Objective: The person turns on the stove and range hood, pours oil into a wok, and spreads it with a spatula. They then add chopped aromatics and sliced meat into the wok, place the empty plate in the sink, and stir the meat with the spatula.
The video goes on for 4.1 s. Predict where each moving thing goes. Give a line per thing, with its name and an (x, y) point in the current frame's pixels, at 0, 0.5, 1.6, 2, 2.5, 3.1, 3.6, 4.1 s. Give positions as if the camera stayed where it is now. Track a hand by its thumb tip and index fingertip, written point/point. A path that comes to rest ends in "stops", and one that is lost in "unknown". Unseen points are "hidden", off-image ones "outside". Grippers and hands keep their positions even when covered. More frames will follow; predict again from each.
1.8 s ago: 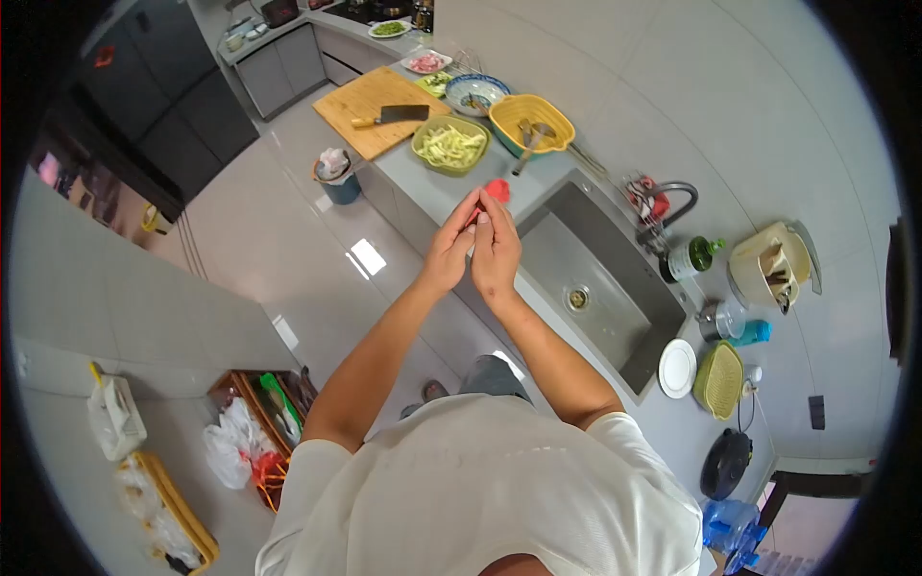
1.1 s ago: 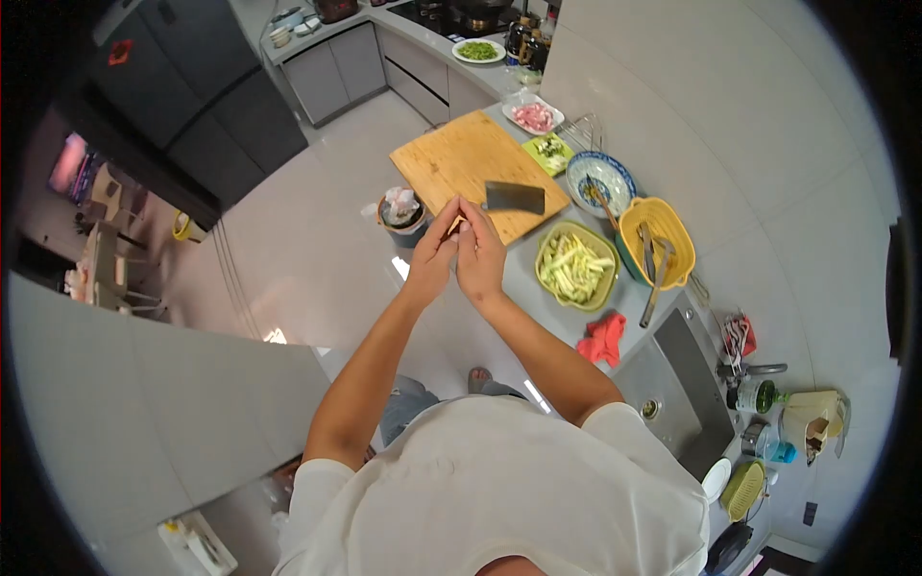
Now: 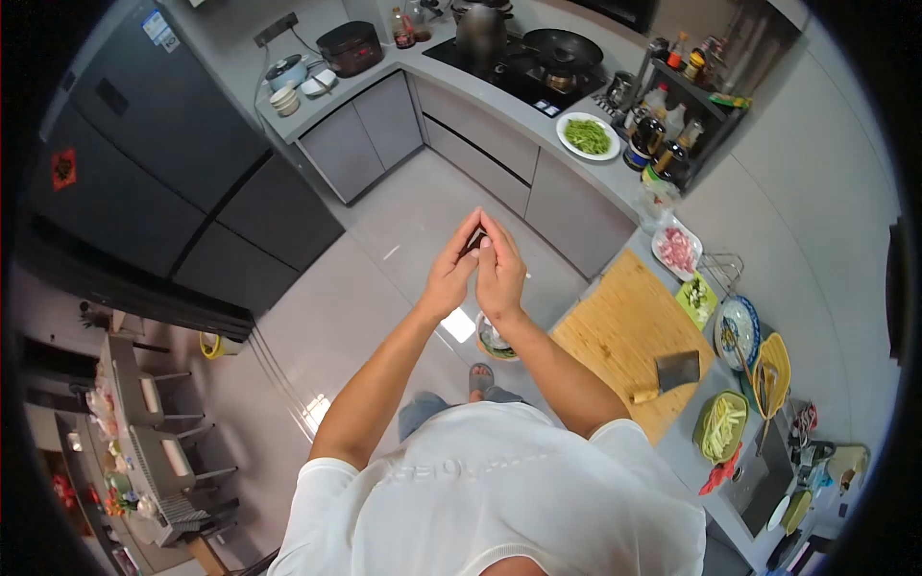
left hand: (477, 252)/(479, 211) (431, 130)/(441, 103) (476, 43)/(487, 36) (509, 52)/(517, 54) (511, 48)/(518, 56) (496, 45)/(507, 38) (480, 54)/(489, 49) (478, 58)/(486, 52)
right hand: (490, 241)/(484, 216) (441, 119)/(443, 104) (482, 39)/(486, 32) (512, 37)/(521, 32) (531, 45)/(536, 44) (498, 32)/(500, 31) (495, 61)/(501, 67) (498, 64)/(504, 67)

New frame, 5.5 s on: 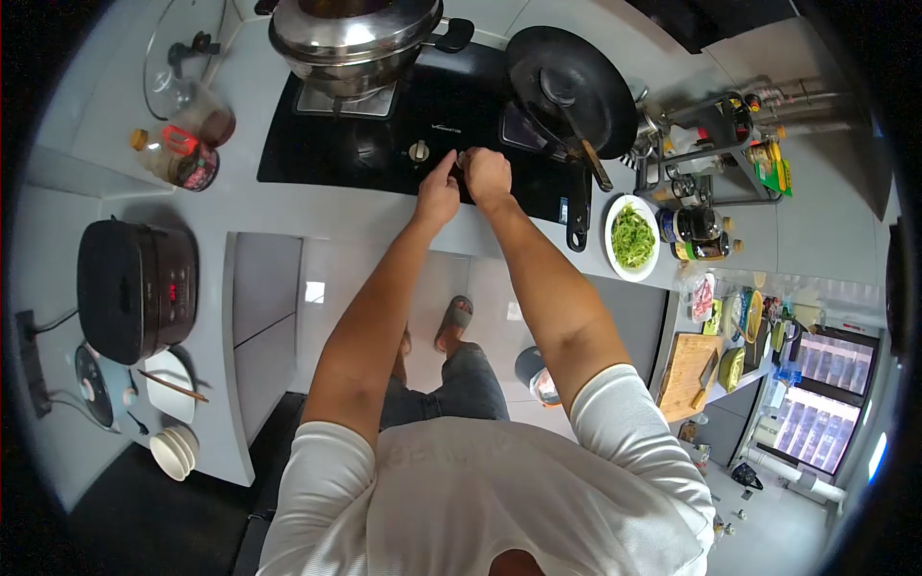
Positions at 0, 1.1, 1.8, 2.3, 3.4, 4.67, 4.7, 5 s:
left hand: (449, 178)/(452, 151) (463, 156)/(469, 109) (450, 172)/(458, 137) (452, 174)/(459, 139) unknown
right hand: (463, 156)/(469, 160) (490, 161)/(492, 151) (464, 155)/(470, 158) (465, 157)/(470, 156) unknown

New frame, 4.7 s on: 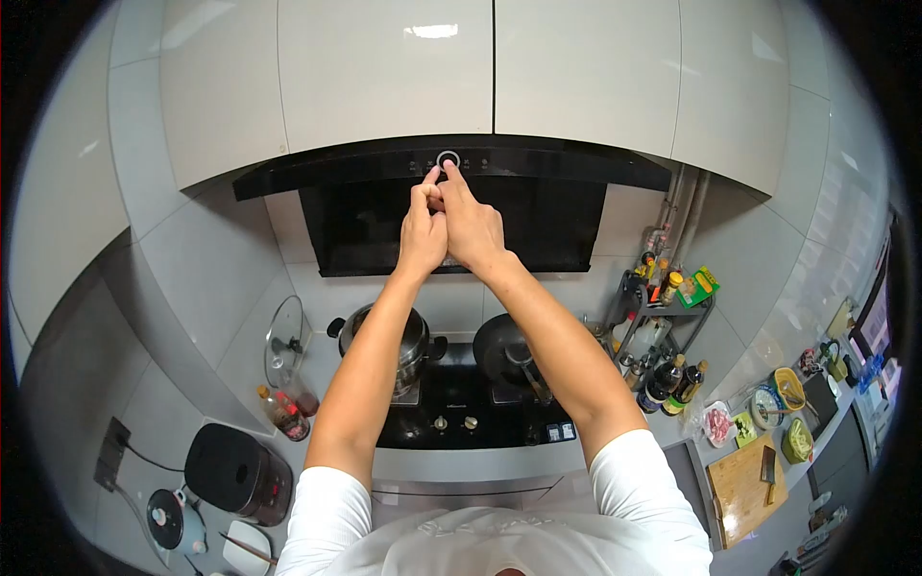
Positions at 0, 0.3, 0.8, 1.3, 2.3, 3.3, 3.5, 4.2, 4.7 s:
black wok: (509, 353) (509, 353) (509, 353) (509, 353) (509, 353) (509, 353) (531, 351) stops
metal spatula with wooden handle: (530, 374) (530, 374) (530, 374) (530, 374) (530, 374) (532, 373) (544, 371) (563, 367) (542, 372)
left hand: (439, 213)/(436, 193) (436, 212)/(435, 192) (448, 214)/(448, 195) (453, 213)/(453, 193) (508, 280)/(511, 262) (525, 407)/(521, 399) (535, 402)/(533, 401) (531, 403)/(530, 408) (534, 407)/(531, 410)
right hand: (440, 211)/(446, 192) (439, 211)/(446, 193) (450, 210)/(459, 194) (459, 211)/(464, 195) (516, 282)/(516, 258) (540, 393)/(538, 385) (562, 380)/(560, 376) (581, 366)/(581, 366) (563, 372)/(562, 371)

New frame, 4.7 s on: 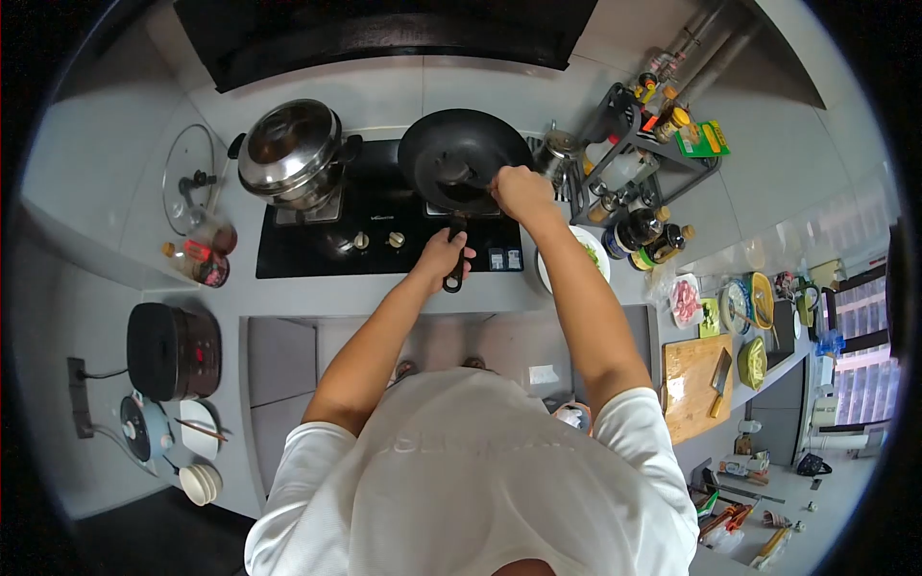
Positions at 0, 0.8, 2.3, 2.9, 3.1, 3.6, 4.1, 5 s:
metal spatula with wooden handle: (484, 186) (498, 191) (501, 196) (500, 199) (500, 198) (500, 195) (481, 186) (486, 183)
left hand: (466, 234)/(464, 236) (468, 244)/(465, 241) (439, 237)/(427, 222) (444, 238)/(425, 225) (443, 238)/(424, 226) (441, 235)/(428, 224) (441, 235)/(435, 239) (437, 236)/(431, 232)
right hand: (510, 193)/(508, 191) (516, 197)/(514, 197) (527, 209)/(527, 204) (523, 214)/(522, 212) (523, 215)/(522, 213) (521, 207)/(523, 210) (499, 192)/(499, 195) (503, 197)/(503, 201)

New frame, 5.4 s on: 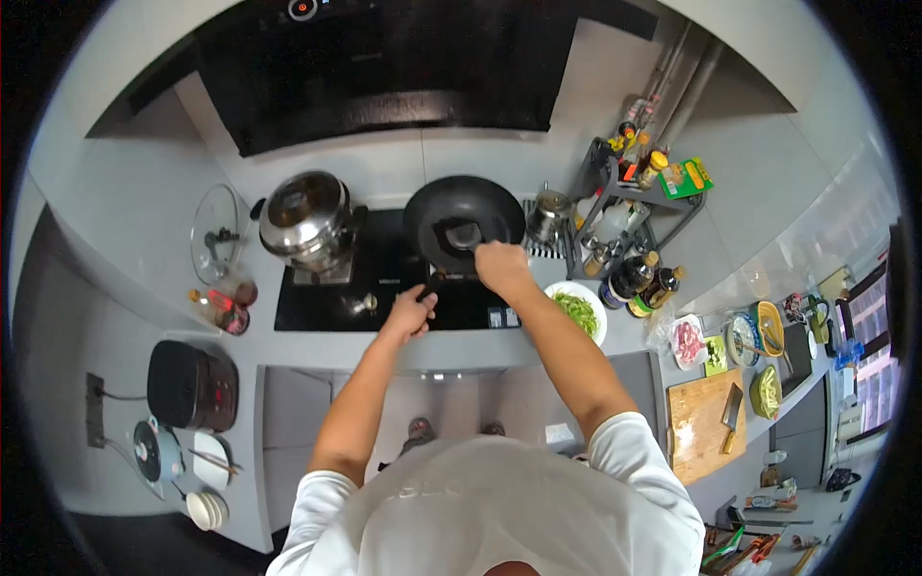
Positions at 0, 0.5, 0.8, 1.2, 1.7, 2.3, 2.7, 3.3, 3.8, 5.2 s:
right hand: (486, 260)/(486, 261) (493, 254)/(496, 253) (497, 251)/(500, 254) (487, 269)/(480, 257) (506, 265)/(507, 263) (501, 260)/(505, 258) (498, 258)/(497, 256) (486, 258)/(485, 257) (486, 263)/(485, 263) (515, 264)/(515, 262)

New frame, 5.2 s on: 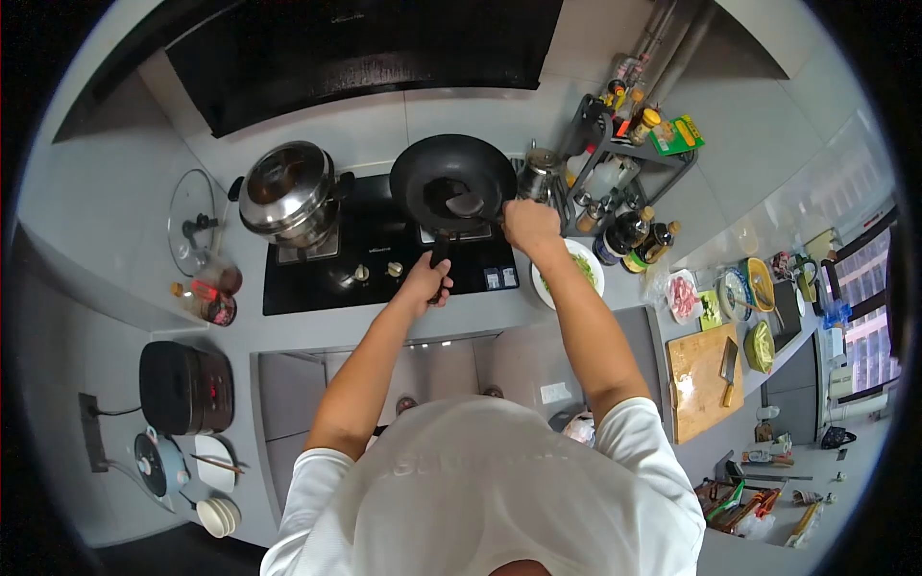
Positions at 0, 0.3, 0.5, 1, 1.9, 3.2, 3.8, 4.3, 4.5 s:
left hand: (449, 261)/(446, 259) (450, 261)/(447, 259) (451, 265)/(446, 259) (449, 268)/(442, 257) (442, 268)/(440, 262) (438, 267)/(430, 256) (439, 266)/(425, 254) stops
right hand: (517, 220)/(517, 219) (512, 233)/(510, 231) (503, 235)/(502, 235) (498, 228)/(497, 229) (500, 218)/(501, 220) (519, 204)/(518, 197) (511, 215)/(511, 210) (516, 216)/(515, 212) (521, 209)/(524, 208)

